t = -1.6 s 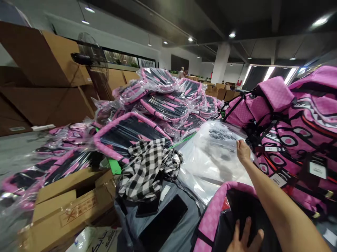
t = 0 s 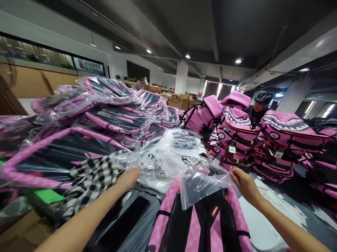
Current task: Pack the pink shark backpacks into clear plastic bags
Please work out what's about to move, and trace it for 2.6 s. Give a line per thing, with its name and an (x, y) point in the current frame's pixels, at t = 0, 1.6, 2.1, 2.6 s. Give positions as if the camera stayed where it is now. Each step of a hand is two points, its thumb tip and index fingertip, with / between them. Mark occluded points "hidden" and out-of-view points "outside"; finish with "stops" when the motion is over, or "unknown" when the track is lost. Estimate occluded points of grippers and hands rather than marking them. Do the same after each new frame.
clear plastic bag: (176, 172) (186, 194) (196, 206) (220, 165)
right hand: (229, 172)/(231, 179) (210, 229)/(208, 231) (263, 238)/(264, 238) (256, 191)/(257, 187)

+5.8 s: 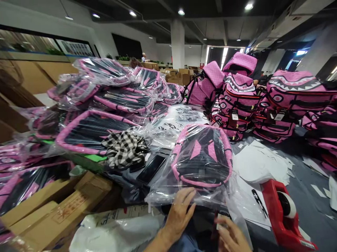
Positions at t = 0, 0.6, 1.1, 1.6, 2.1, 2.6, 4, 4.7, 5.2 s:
clear plastic bag: (199, 167) (198, 163) (196, 168) (198, 166) (198, 171) (198, 171) (199, 175) (211, 170) (202, 175)
left hand: (192, 208)/(197, 197) (187, 184)/(196, 178) (196, 195)/(196, 188) (208, 196)/(211, 182) (213, 214)/(218, 200) (222, 217)/(220, 218) outside unknown
right hand: (220, 224)/(214, 225) (202, 190)/(202, 179) (209, 197)/(206, 182) (214, 195)/(211, 182) (238, 219)/(235, 207) (241, 220)/(237, 213) outside/(255, 236) (267, 194)/(260, 184) (263, 230)/(265, 228)

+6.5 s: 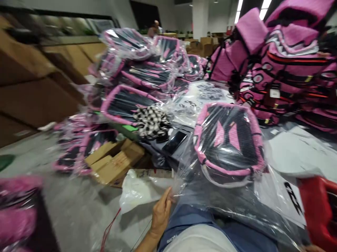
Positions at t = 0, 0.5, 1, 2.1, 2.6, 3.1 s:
clear plastic bag: (227, 160) (228, 158) (226, 161) (223, 148) (223, 150) (224, 147)
left hand: (168, 195)/(169, 187) (184, 175)/(181, 179) (175, 173)/(174, 170) (177, 154)/(178, 160) (221, 190)/(216, 171) (217, 165)/(213, 167)

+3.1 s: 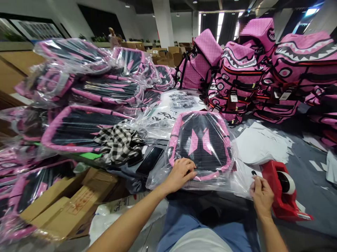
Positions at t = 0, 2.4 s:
right hand: (255, 175)/(251, 177) (246, 189)/(246, 199)

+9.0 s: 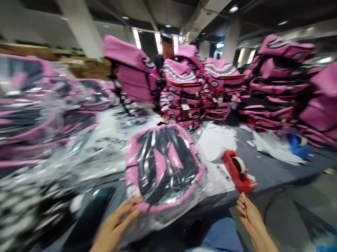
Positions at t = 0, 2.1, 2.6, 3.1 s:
pink and black shark backpack: (163, 165) (172, 162) (162, 125) hidden
clear plastic bag: (164, 172) (172, 162) (160, 124) hidden
left hand: (141, 209)/(144, 208) (138, 179)/(140, 170) (148, 182)/(148, 162) unknown

